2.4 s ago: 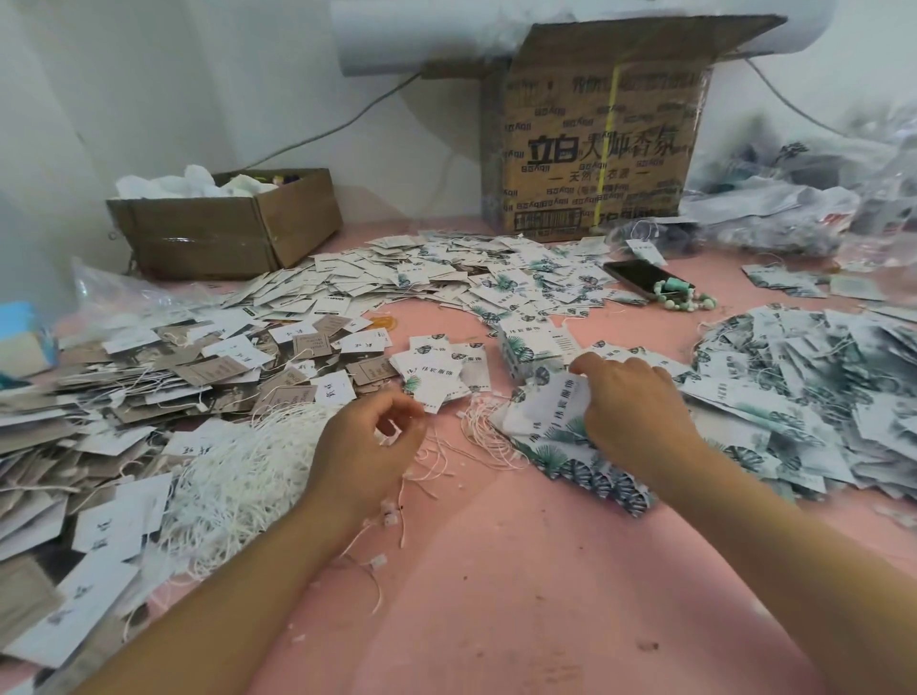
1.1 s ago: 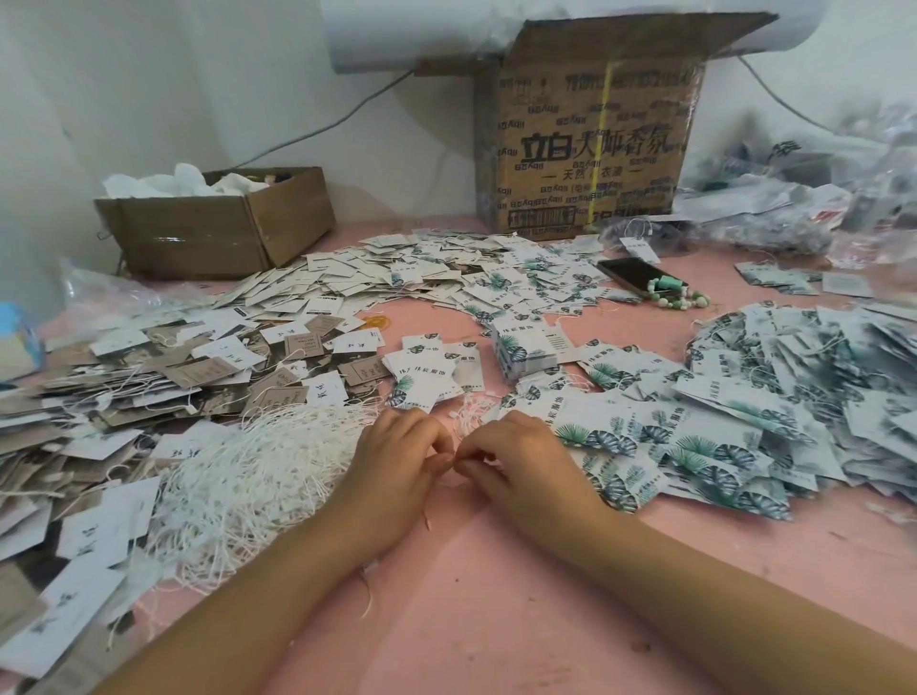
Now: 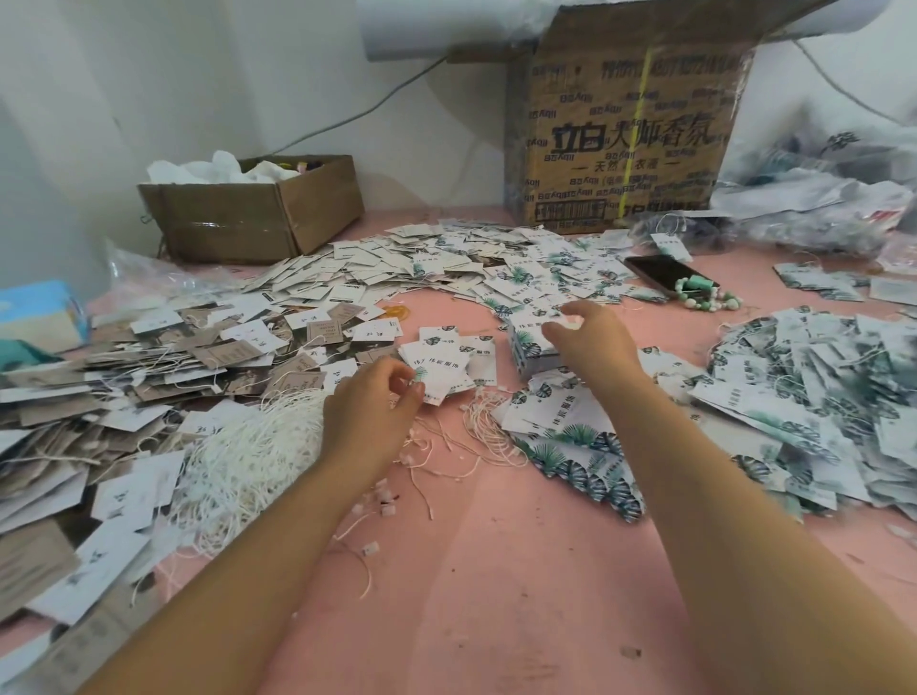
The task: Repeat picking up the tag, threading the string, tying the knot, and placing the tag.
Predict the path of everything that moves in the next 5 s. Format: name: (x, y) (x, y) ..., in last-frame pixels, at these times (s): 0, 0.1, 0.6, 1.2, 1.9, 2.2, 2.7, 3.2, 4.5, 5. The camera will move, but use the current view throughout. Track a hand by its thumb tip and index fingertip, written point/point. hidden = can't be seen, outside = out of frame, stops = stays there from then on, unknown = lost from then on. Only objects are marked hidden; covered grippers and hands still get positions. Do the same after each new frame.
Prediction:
white leaf-print tag: (434, 370) (434, 370) (439, 369) (428, 350) (421, 336) (424, 342) (414, 344) (423, 359) (445, 372) (450, 379)
thin white string: hidden hidden hidden hidden hidden hidden (438, 367) hidden (475, 332) (465, 330)
left hand: (417, 377)/(412, 373) (415, 368)/(393, 368) (430, 372)/(405, 382) (412, 350)/(410, 385) (410, 351)/(407, 344) (421, 364)/(411, 346) (411, 383)/(416, 342) (415, 345)/(419, 356) (431, 351)/(443, 356) (441, 353)/(449, 363)
right hand: (547, 320)/(563, 308) (538, 332)/(578, 336) (535, 337)/(567, 353) (514, 357)/(547, 355) (546, 337)/(542, 337) (519, 319)/(532, 324) (439, 396)/(444, 377) (444, 367)/(422, 328) (484, 331)/(475, 322) (470, 330)/(470, 333)

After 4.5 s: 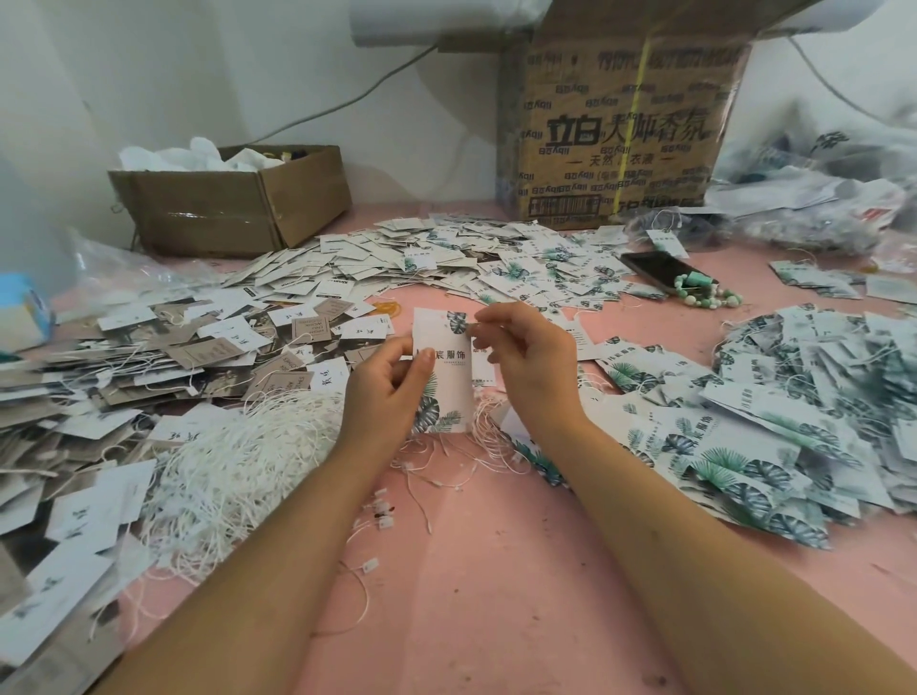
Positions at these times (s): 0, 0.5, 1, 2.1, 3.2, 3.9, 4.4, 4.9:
white leaf-print tag: (444, 373) (449, 380) (447, 381) (450, 394) (446, 393) (444, 392) (446, 392) (453, 386)
thin white string: (474, 330) (464, 327) (462, 328) (447, 339) (452, 338) (448, 340) (450, 339) (458, 328)
left hand: (428, 350)/(440, 356) (438, 352)/(447, 362) (435, 354)/(442, 350) (447, 376)/(453, 337) (447, 367)/(462, 329) (443, 362)/(461, 338) (446, 363)/(458, 338) (448, 358)/(461, 331)
right hand: (484, 328)/(475, 319) (469, 327)/(469, 330) (470, 323)/(468, 323) (449, 334)/(447, 334) (453, 334)/(455, 333) (452, 337)/(453, 340) (455, 337)/(456, 338) (461, 323)/(459, 329)

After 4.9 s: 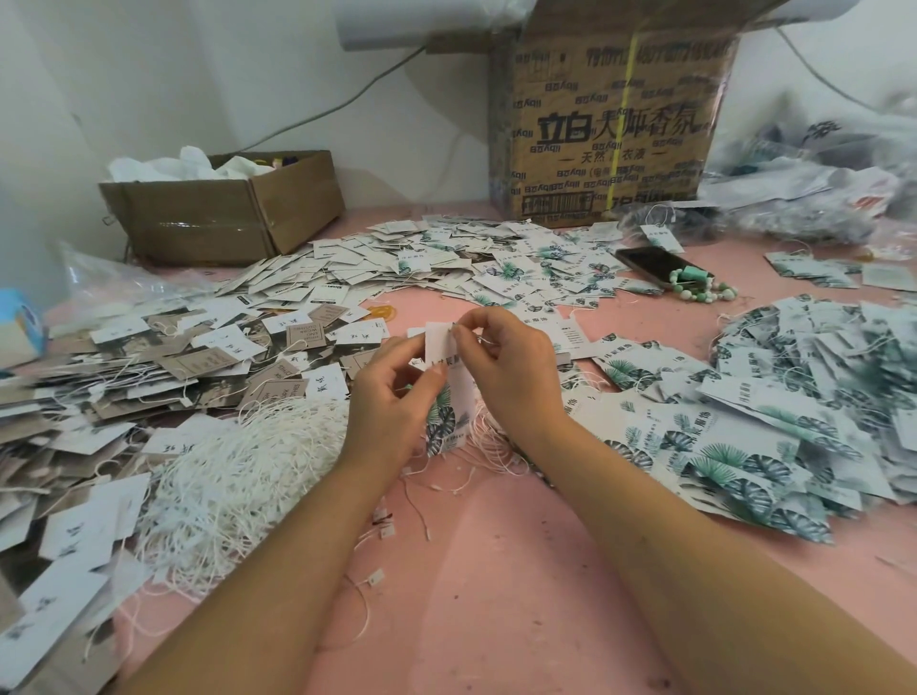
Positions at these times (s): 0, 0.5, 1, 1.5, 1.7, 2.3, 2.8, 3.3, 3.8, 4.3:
white leaf-print tag: (449, 390) (450, 384) (441, 381) (402, 362) (401, 381) (393, 383) (432, 403) (441, 414) (452, 415) (451, 407)
thin white string: (451, 331) (436, 331) (422, 340) (418, 331) (425, 333) (435, 331) (461, 338) (445, 333) (447, 320) (446, 313)
left hand: (442, 362)/(454, 333) (413, 346)/(433, 332) (418, 346)/(418, 338) (368, 326)/(372, 319) (365, 330)/(374, 326) (363, 308)/(361, 290) (405, 309)/(408, 303) (428, 289)/(433, 296) (435, 295)/(441, 294) (435, 287)/(440, 287)
right hand: (455, 326)/(453, 332) (438, 329)/(439, 331) (430, 343)/(428, 343) (457, 328)/(465, 345) (462, 320)/(471, 336) (507, 297)/(513, 297) (494, 297)/(485, 291) (432, 301)/(430, 299) (447, 285)/(431, 284) (438, 280)/(432, 282)

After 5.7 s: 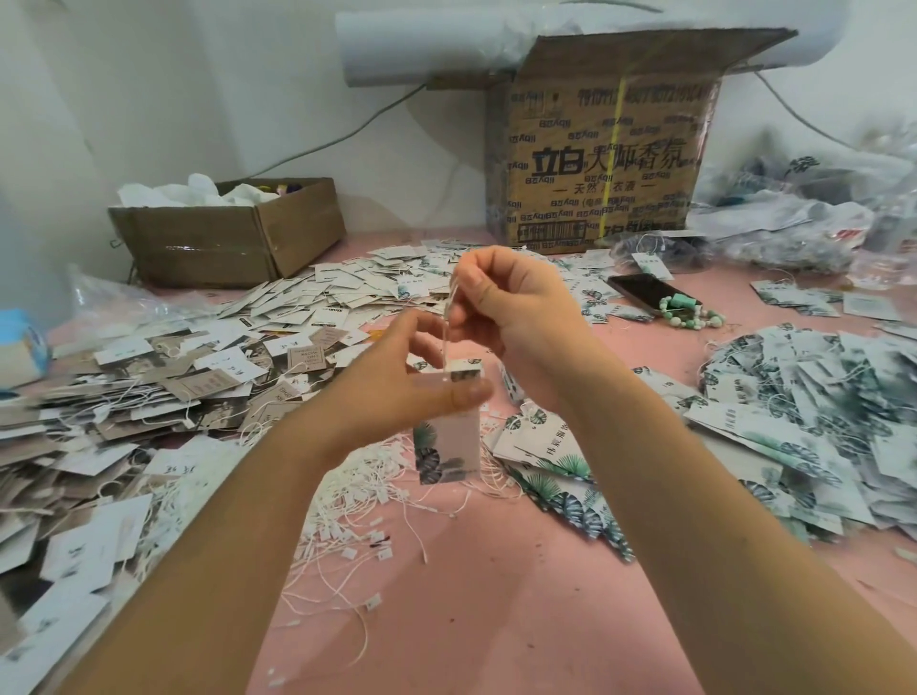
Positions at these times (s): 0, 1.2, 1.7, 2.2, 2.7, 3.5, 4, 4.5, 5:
white leaf-print tag: (447, 427) (503, 404) (565, 441) (558, 445) stops
thin white string: (449, 315) (508, 344) hidden hidden hidden hidden hidden hidden hidden
thin white string: (414, 532) (414, 532) (416, 530) (443, 509) (458, 504) (478, 465) (440, 358) (518, 299) hidden
left hand: (503, 384)/(463, 336) (441, 416)/(426, 403) (405, 501)/(404, 487) (425, 496)/(426, 482) (461, 516)/(467, 502) (482, 454)/(481, 458) (441, 347)/(444, 359) (437, 386)/(439, 392) (427, 412)/(418, 379)
right hand: (453, 272)/(450, 282) (507, 382)/(497, 385) (567, 393)/(579, 404) (547, 381)/(566, 392) (539, 379)/(556, 393) (510, 392)/(509, 397) (439, 360)/(436, 351) (540, 268)/(525, 280) (520, 368)/(531, 346)

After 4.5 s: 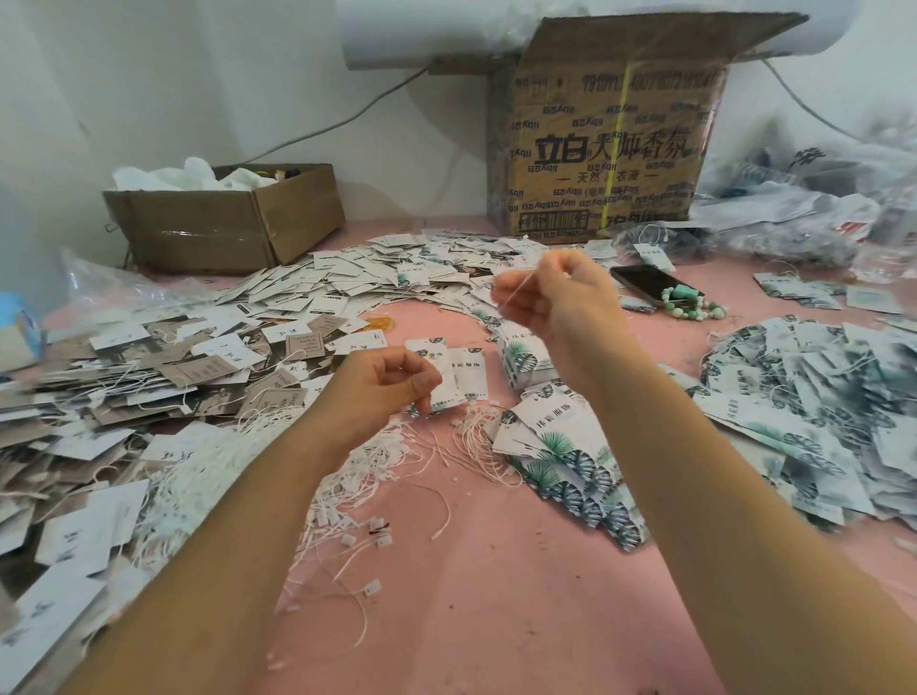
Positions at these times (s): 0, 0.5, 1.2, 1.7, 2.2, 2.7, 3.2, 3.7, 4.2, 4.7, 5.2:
white leaf-print tag: (437, 381) (437, 381) (431, 379) (435, 378) (433, 382) (432, 395) (433, 395) (431, 396) (438, 400) (426, 419) (426, 431)
white leaf-print tag: (526, 351) (526, 351) (519, 343) (517, 345) (516, 337) (517, 340) (518, 340) (516, 341) (518, 340) (494, 325) (447, 373)
left hand: (438, 373)/(439, 380) (427, 400)/(418, 367) (441, 399)/(436, 386) (427, 410)/(427, 405) (434, 419)/(432, 417) (457, 422)/(425, 360) (456, 419)/(429, 371) (455, 413)/(442, 367) (413, 425)/(422, 410) (423, 378)/(423, 356) (411, 375)/(418, 341)
right hand: (544, 254)/(529, 266) (521, 357)/(532, 335) (513, 371)/(535, 364) (514, 373)/(529, 364) (527, 331)/(536, 348) (535, 332)/(532, 344) (537, 333)/(532, 344) (538, 335)/(531, 344) (537, 332)/(532, 342) (490, 314)/(488, 323) (421, 386)/(429, 376)

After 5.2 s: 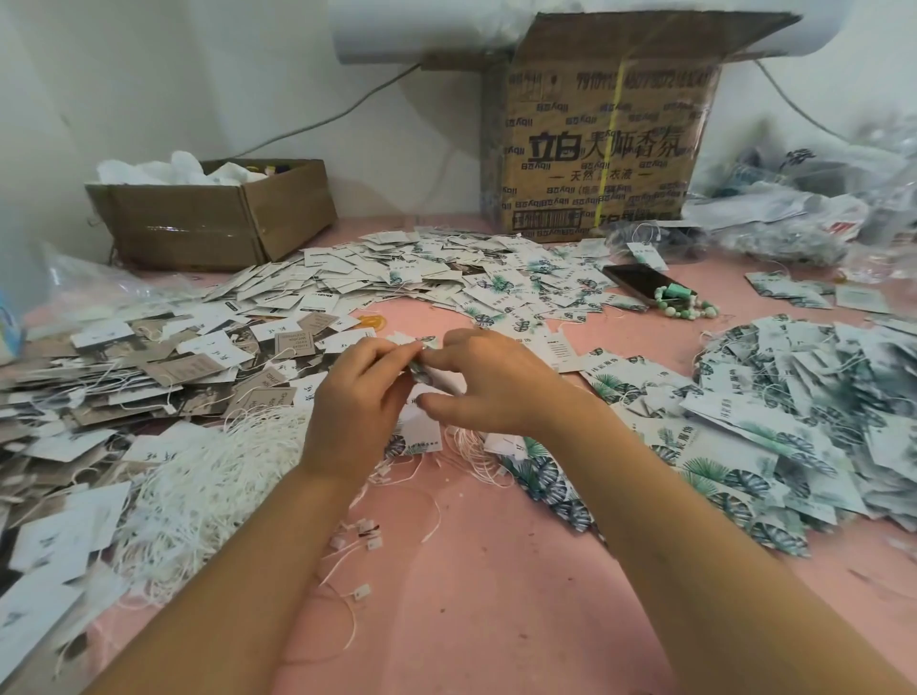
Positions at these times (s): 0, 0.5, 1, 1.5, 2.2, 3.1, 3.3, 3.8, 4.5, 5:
white leaf-print tag: (438, 373) (455, 365) (445, 365) (455, 383) (453, 377) (456, 382) (461, 377) (462, 365) (412, 365) (458, 386)
thin white string: hidden (495, 492) (495, 479) (505, 477) (459, 319) (449, 325) (447, 321) (433, 320) (444, 309) (476, 325)
left hand: (402, 374)/(409, 339) (411, 358)/(425, 337) (408, 329)/(372, 297) (431, 351)/(422, 323) (436, 349)/(433, 328) (445, 340)/(444, 318) (420, 321)/(440, 316) (436, 332)/(436, 327) (366, 310)/(377, 312) (428, 323)/(430, 303)
right hand: (412, 385)/(420, 375) (443, 340)/(459, 357) (442, 360)/(458, 369) (442, 338)/(457, 363) (457, 318)/(452, 323) (454, 312)/(448, 320) (450, 312)/(448, 320) (435, 323)/(436, 324) (493, 304)/(506, 326) (499, 286)/(497, 288)

